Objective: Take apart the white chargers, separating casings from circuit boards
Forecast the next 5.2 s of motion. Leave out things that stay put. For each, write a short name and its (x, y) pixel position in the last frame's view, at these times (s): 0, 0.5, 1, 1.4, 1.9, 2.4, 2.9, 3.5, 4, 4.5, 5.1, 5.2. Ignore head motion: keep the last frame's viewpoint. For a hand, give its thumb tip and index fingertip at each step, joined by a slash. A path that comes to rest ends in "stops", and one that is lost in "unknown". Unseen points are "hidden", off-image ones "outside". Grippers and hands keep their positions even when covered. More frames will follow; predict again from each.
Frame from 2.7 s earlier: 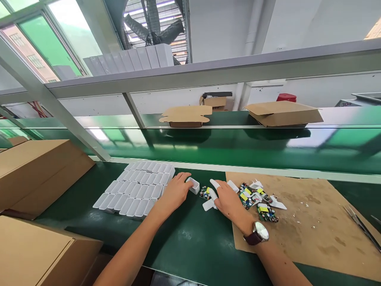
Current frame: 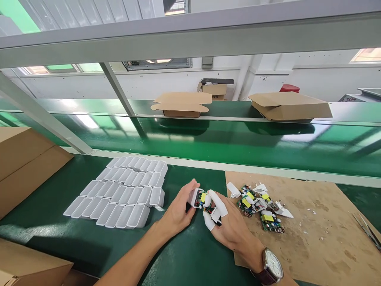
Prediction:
white charger casing: (194, 198) (195, 198) (196, 198) (196, 198) (196, 198) (202, 200) (196, 197) (195, 197) (193, 203) (192, 202) (198, 199) (199, 202)
circuit board with white plug cap: (204, 199) (205, 200) (205, 200) (205, 200) (205, 200) (203, 200) (195, 192) (194, 194) (191, 200) (190, 199) (201, 183) (199, 188)
left hand: (192, 203)/(194, 181) (191, 203)/(195, 181) (193, 204)/(196, 182) (193, 203)/(198, 183) (195, 203)/(199, 184) (198, 208)/(205, 192) (193, 197)/(194, 181) (192, 198)/(187, 177) (189, 201)/(190, 182) (189, 201)/(191, 186) (202, 213)/(189, 181) (202, 211)/(193, 184)
right hand: (211, 209)/(208, 189) (211, 211)/(207, 190) (212, 211)/(207, 190) (213, 211)/(208, 189) (214, 212)/(206, 191) (219, 201)/(209, 191) (201, 204)/(191, 195) (200, 205)/(189, 199) (201, 208)/(191, 194) (202, 209)/(191, 197) (204, 199)/(200, 190) (206, 198)/(198, 195)

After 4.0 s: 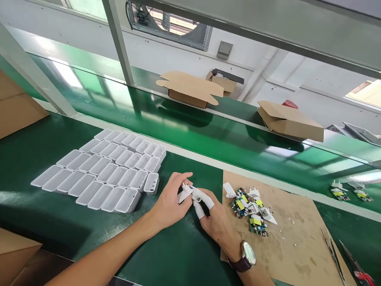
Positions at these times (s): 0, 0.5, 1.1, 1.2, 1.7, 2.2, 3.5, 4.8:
white charger casing: (190, 195) (190, 195) (197, 194) (198, 196) (198, 202) (195, 192) (219, 171) (219, 171)
circuit board with white plug cap: (189, 192) (188, 192) (203, 177) (200, 182) (199, 183) (198, 184) (222, 163) (222, 163)
white charger casing: (151, 184) (151, 184) (151, 184) (151, 184) (151, 184) (151, 184) (161, 181) (186, 187)
circuit board with white plug cap: (339, 192) (339, 192) (339, 192) (339, 192) (339, 192) (339, 192) (339, 192) (274, 195)
left hand: (188, 193)/(193, 175) (187, 194)/(193, 179) (200, 208)/(194, 174) (199, 206)/(198, 178) (198, 204)/(202, 185) (194, 199)/(192, 175) (166, 193)/(165, 195) (191, 196)/(193, 176)
right hand: (199, 202)/(191, 187) (199, 204)/(190, 190) (205, 195)/(200, 184) (208, 194)/(198, 189) (205, 198)/(195, 192) (202, 203)/(199, 194) (183, 222)/(185, 222) (277, 193)/(275, 186)

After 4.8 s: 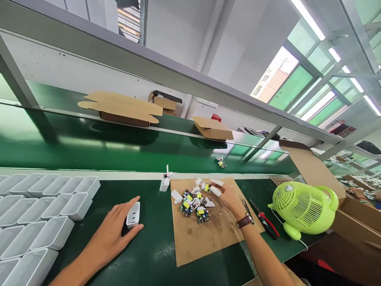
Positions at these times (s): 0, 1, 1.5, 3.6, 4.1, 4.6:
circuit board with white plug cap: (221, 164) (221, 164) (207, 159) (180, 263) (155, 251) (149, 215)
right hand: (211, 185)/(210, 180) (212, 168)/(217, 165) (207, 156)/(209, 156) (162, 259)/(165, 225) (158, 254)/(157, 232) (162, 220)/(154, 200)

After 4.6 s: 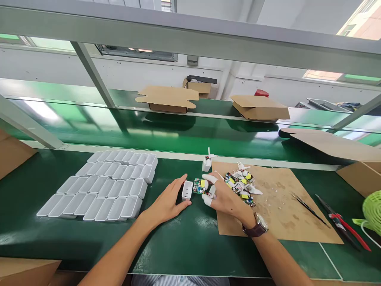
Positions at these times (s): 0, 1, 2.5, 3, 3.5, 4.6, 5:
circuit board with white plug cap: (202, 186) (196, 187) (196, 191) (187, 186) (183, 184) (187, 186) (187, 186)
left hand: (187, 200)/(186, 175) (184, 191)/(185, 172) (186, 197)/(189, 176) (183, 189)/(181, 171) (180, 185)/(172, 166) (176, 182)/(178, 173) (176, 182)/(178, 173)
right hand: (206, 194)/(199, 177) (202, 195)/(198, 178) (196, 201)/(196, 180) (194, 196)/(188, 185) (193, 193)/(184, 186) (193, 193)/(188, 182) (193, 193)/(187, 185)

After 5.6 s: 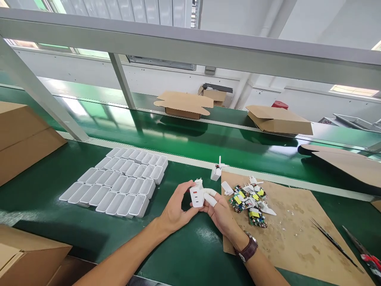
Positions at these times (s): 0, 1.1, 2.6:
white charger casing: (197, 197) (192, 179) (214, 175)
circuit board with white plug cap: (198, 184) (192, 174) (216, 166)
white charger casing: (157, 174) (157, 174) (191, 191)
left hand: (196, 203)/(193, 183) (193, 184)/(187, 167) (186, 192)/(188, 194)
right hand: (205, 194)/(200, 192) (192, 213)/(187, 211) (220, 209)/(213, 196)

